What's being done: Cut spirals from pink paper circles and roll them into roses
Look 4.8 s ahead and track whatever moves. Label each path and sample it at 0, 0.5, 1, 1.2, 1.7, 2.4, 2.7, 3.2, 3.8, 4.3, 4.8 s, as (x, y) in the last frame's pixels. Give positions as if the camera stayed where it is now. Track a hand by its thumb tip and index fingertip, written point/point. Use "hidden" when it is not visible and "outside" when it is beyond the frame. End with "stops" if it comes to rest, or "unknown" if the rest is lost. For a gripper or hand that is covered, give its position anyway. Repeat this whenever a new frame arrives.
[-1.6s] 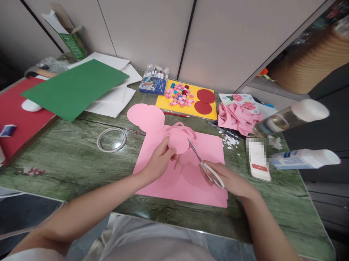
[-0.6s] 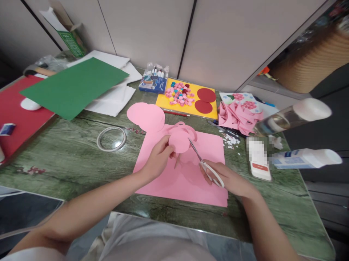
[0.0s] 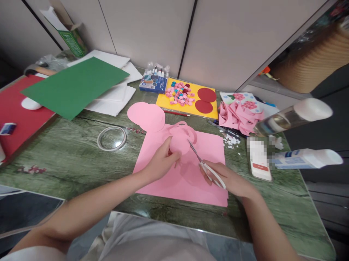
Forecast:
left hand: (181, 152)/(181, 145) (180, 152)/(180, 146) (177, 150)/(179, 149) (178, 152)/(180, 151) (178, 151)/(180, 150) (179, 148)/(178, 148) (181, 151)/(181, 147) (180, 152)/(180, 149) (175, 150)/(179, 150) (176, 152)/(180, 152) (174, 149)/(178, 148)

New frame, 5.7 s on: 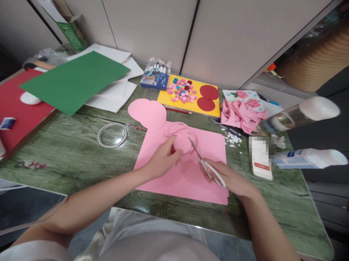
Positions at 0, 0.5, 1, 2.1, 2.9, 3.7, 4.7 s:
left hand: (181, 151)/(183, 148) (178, 147)/(180, 146) (177, 149)/(181, 149) (180, 144)/(182, 139) (181, 149)/(183, 146) (184, 145)/(182, 151) (184, 146)/(181, 153)

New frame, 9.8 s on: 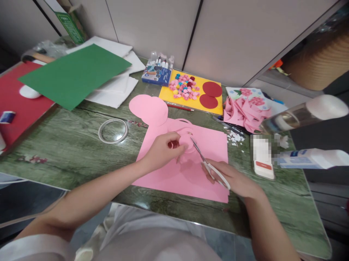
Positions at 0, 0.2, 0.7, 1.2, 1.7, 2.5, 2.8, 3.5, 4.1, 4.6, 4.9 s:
left hand: (185, 146)/(181, 149) (183, 144)/(181, 147) (184, 141)/(181, 145) (187, 148)/(184, 153) (184, 144)/(181, 147) (186, 145)/(183, 148) (185, 146)/(182, 150) (182, 138)/(181, 141) (186, 145)/(182, 148) (185, 150)/(182, 152) (185, 148)/(182, 150)

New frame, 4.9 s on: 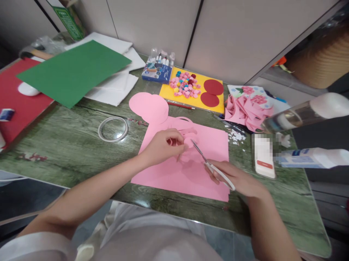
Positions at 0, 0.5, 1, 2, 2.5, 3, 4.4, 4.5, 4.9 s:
white-handled scissors: (211, 166) (211, 165) (210, 166) (225, 145) stops
pink paper circle with spiral cut: (187, 141) (187, 139) (186, 140) (193, 146) (191, 140) (187, 145) (194, 149) (194, 150) (192, 148)
left hand: (185, 147)/(183, 148) (184, 143)/(182, 145) (184, 141)/(182, 143) (191, 149)/(187, 149) (188, 143)/(185, 130) (186, 143)/(184, 140) (186, 142)/(187, 147) stops
right hand: (210, 170)/(211, 179) (209, 170)/(212, 179) (209, 170)/(214, 180) (212, 149)/(205, 146) (197, 143)/(197, 146) (195, 147)/(199, 134) (207, 149)/(204, 148) (208, 149)/(202, 149) (215, 145)/(204, 139)

